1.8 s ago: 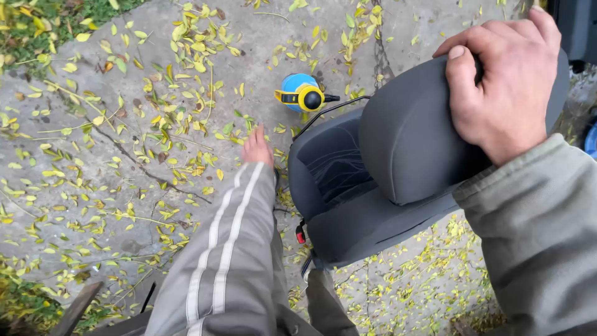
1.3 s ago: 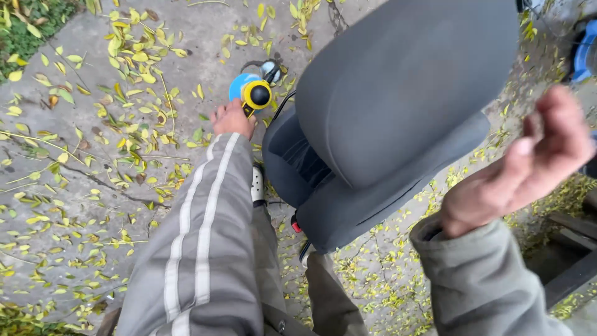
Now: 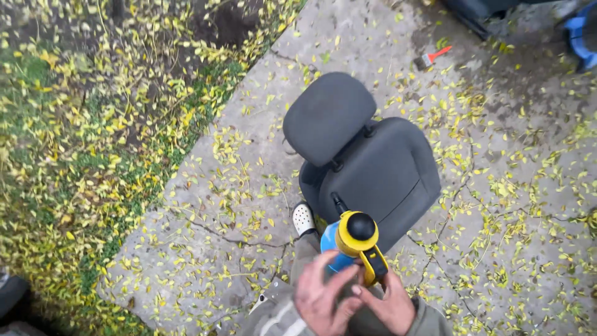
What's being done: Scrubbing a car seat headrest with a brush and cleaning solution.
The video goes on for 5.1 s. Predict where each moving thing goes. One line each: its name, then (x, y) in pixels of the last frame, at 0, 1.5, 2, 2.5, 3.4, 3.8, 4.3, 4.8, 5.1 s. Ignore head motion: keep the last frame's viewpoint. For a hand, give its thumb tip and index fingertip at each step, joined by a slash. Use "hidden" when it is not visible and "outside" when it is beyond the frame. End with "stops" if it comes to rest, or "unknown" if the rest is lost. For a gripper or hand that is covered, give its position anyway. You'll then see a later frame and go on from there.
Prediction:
blue and yellow pump sprayer: (349, 243) outside outside outside outside outside outside outside outside
left hand: (360, 299)/(350, 266) outside outside outside outside outside outside outside outside
right hand: (355, 289)/(359, 260) outside outside outside (65, 203)/(91, 200) outside outside outside outside

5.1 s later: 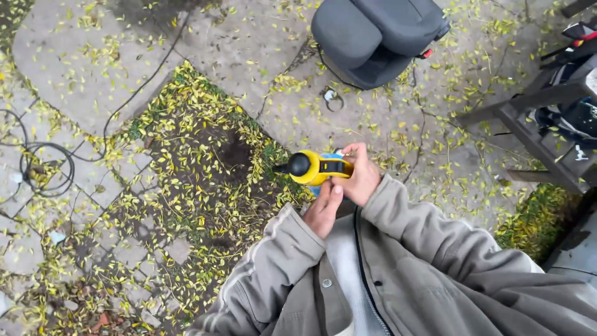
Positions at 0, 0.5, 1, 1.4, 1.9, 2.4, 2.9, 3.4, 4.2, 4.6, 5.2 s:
blue and yellow pump sprayer: (315, 170) (366, 81) (338, 65) (312, 48) (327, 52) (397, 72) (435, 64) (447, 65) (414, 96) (394, 103) (375, 113)
left hand: (338, 188)/(342, 173) (347, 91)/(359, 105) (339, 60)/(335, 74) (312, 45)/(310, 62) (326, 49)/(322, 60) (402, 71)/(395, 83) (457, 60)/(444, 67) (481, 78)/(468, 75) (443, 224)/(441, 212) (384, 220)/(384, 203) (278, 211)/(286, 200)
right hand: (335, 179)/(349, 152) (399, 94)/(394, 77) (455, 40)/(445, 35) (447, 13)/(437, 10) outside (469, 35)/(453, 45) (465, 52)/(445, 76) (453, 65)/(449, 83) (417, 87)/(412, 99) (401, 94)/(398, 107) (386, 102)/(380, 115)

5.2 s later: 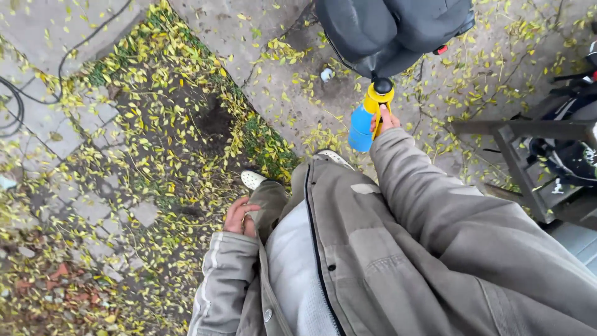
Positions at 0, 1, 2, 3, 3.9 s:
blue and yellow pump sprayer: (370, 115) (282, 77) outside outside outside
left hand: (245, 217)/(255, 207) (108, 91)/(121, 86) outside outside outside
right hand: (384, 106)/(375, 118) (297, 76)/(282, 82) outside outside outside

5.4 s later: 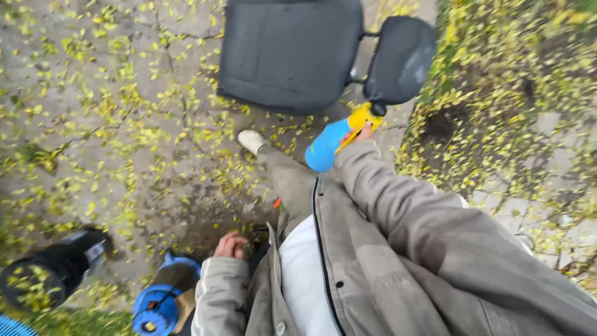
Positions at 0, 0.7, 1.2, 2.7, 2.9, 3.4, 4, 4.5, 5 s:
blue and yellow pump sprayer: (343, 135) (459, 110) (479, 73) (486, 9) (504, 22) (464, 69) (492, 30) (408, 146) (320, 191)
left hand: (237, 243)/(243, 240) (305, 248)/(308, 245) (406, 178)/(411, 169) (436, 206)/(441, 198) (438, 201)/(443, 194) (440, 202)/(445, 195) (443, 203)/(448, 196) (400, 207)/(402, 206) (351, 263)/(348, 261)
right hand: (373, 123)/(357, 131) (467, 86)/(463, 103) (479, 48)/(475, 55) (477, 22)/(480, 39) (493, 23)/(494, 41) (462, 16)/(463, 35) outside/(489, 16) (424, 159)/(411, 149) (330, 196)/(329, 189)

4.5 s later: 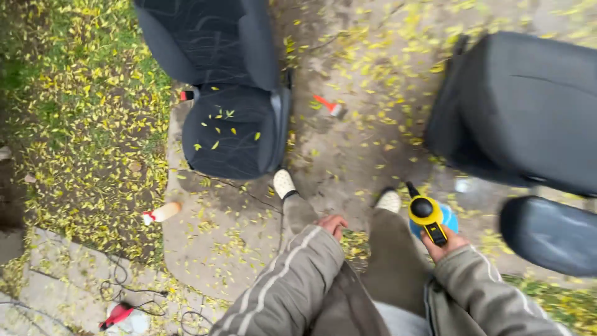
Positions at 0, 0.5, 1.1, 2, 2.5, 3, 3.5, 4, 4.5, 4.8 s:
blue and yellow pump sprayer: (430, 218) (318, 132) (307, 143) stops
blue scrub brush with black bristles: hidden (177, 150) (177, 150) (186, 159) (201, 199) (297, 241) (539, 166) (500, 165) (476, 169) (515, 180)
left hand: (338, 216)/(341, 217) (248, 167)/(250, 164) (244, 171)/(244, 166) (197, 164)/(188, 168) (210, 219)/(213, 215) (281, 254)/(295, 244) (507, 174)/(527, 168) (508, 178)/(529, 174) (497, 182)/(522, 188) (523, 187)/(544, 194)
right hand: (422, 235)/(431, 221) (325, 144)/(332, 143) (260, 170)/(258, 155) (184, 170)/(185, 155) (216, 200)/(227, 183) (316, 238)/(324, 228) (511, 234)/(506, 221) (498, 233)/(493, 221) (494, 229)/(493, 218) (500, 229)/(498, 218)

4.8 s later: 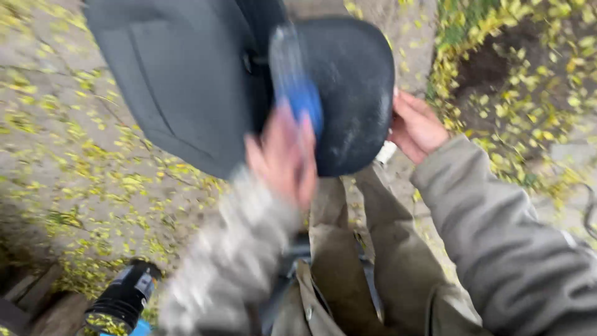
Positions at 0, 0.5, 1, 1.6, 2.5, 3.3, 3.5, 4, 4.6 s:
blue scrub brush with black bristles: (298, 114) (320, 185) (334, 175) (322, 63) (363, 168) (362, 167) (363, 50) (371, 166) (370, 61)
left hand: (303, 151)/(302, 125) (314, 175)/(320, 155) (324, 169)/(349, 154) (329, 108)/(356, 80) (353, 158)/(388, 137) (357, 183)/(393, 167) (358, 112)/(399, 83) (359, 162)/(390, 151) (371, 111)/(388, 82)
right hand: (393, 94)/(372, 94) (389, 96)/(368, 97) (385, 100)/(366, 107) (385, 105)/(362, 113) (382, 104)/(363, 112) (376, 108)/(363, 112) (378, 108)/(362, 112) (410, 87)/(356, 103) (402, 96)/(363, 103)

